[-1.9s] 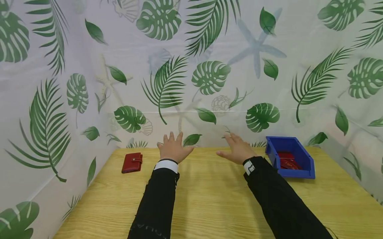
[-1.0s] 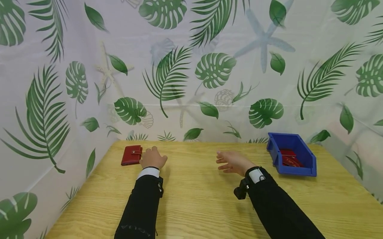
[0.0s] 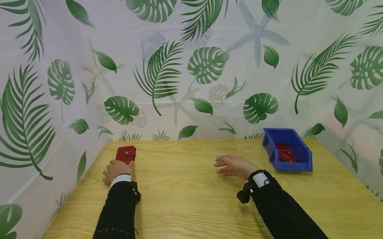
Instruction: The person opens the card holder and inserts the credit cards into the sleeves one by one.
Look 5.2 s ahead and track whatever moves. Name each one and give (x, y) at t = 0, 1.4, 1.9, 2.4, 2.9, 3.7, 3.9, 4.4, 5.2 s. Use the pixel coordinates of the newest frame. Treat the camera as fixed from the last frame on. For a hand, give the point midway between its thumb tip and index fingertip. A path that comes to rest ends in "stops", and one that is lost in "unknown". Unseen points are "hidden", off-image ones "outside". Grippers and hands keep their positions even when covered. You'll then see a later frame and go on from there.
red leather card holder: (126, 155) (137, 157) (160, 160) (191, 171) (213, 187) (214, 192) stops
left hand: (134, 160) (145, 159) (168, 164) (195, 176) (216, 191) (211, 187) (211, 192) (210, 196) (210, 197)
right hand: (220, 155) (219, 157) (217, 159) (218, 163) (222, 166) (222, 186) stops

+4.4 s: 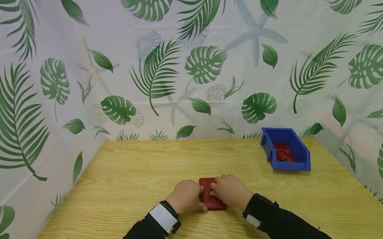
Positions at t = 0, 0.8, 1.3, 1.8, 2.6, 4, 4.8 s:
red leather card holder: (210, 194) (209, 194) (209, 193) (211, 193) (213, 193) (212, 183) (214, 184)
left hand: (208, 197) (208, 198) (209, 197) (209, 198) (209, 197) (230, 197) (225, 188)

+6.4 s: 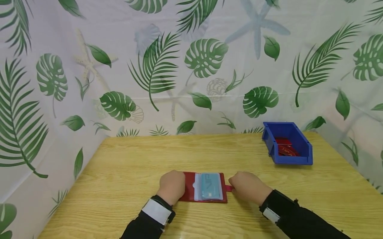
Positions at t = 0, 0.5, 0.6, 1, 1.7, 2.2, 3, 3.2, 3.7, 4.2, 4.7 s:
red leather card holder: (202, 187) (210, 187) (211, 187) (212, 187) (209, 186) (204, 187) (207, 187) (202, 186) (198, 185) (198, 185) (203, 187)
left hand: (188, 180) (216, 184) (218, 183) (218, 182) (217, 175) (206, 176) (209, 178) (216, 175) (222, 180) (221, 173) (206, 166)

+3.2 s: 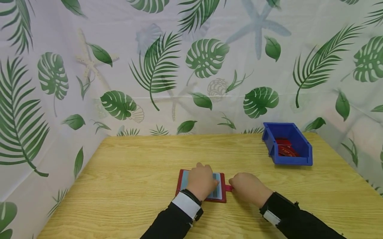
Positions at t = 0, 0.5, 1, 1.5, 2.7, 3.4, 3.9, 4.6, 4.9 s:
left hand: (216, 175) (222, 180) (221, 173) (206, 166) (197, 169) (206, 167) (213, 189) (208, 181) (208, 182)

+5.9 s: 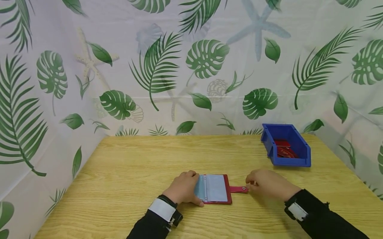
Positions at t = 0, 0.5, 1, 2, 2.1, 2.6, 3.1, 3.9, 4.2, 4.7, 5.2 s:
red credit card with black stripe: hidden hidden hidden hidden hidden hidden hidden (278, 145) (279, 142) (270, 135) (237, 152)
right hand: (248, 182) (272, 167) (284, 158) (281, 152) (281, 151) unknown

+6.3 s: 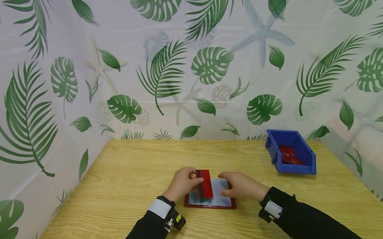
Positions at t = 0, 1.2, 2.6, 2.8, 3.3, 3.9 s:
red credit card with black stripe: (203, 184) (204, 188) (210, 192) (213, 192) (215, 193) (221, 195)
left hand: (206, 174) (206, 175) (211, 179) (213, 178) (212, 173) (222, 177)
right hand: (222, 181) (225, 190) stops

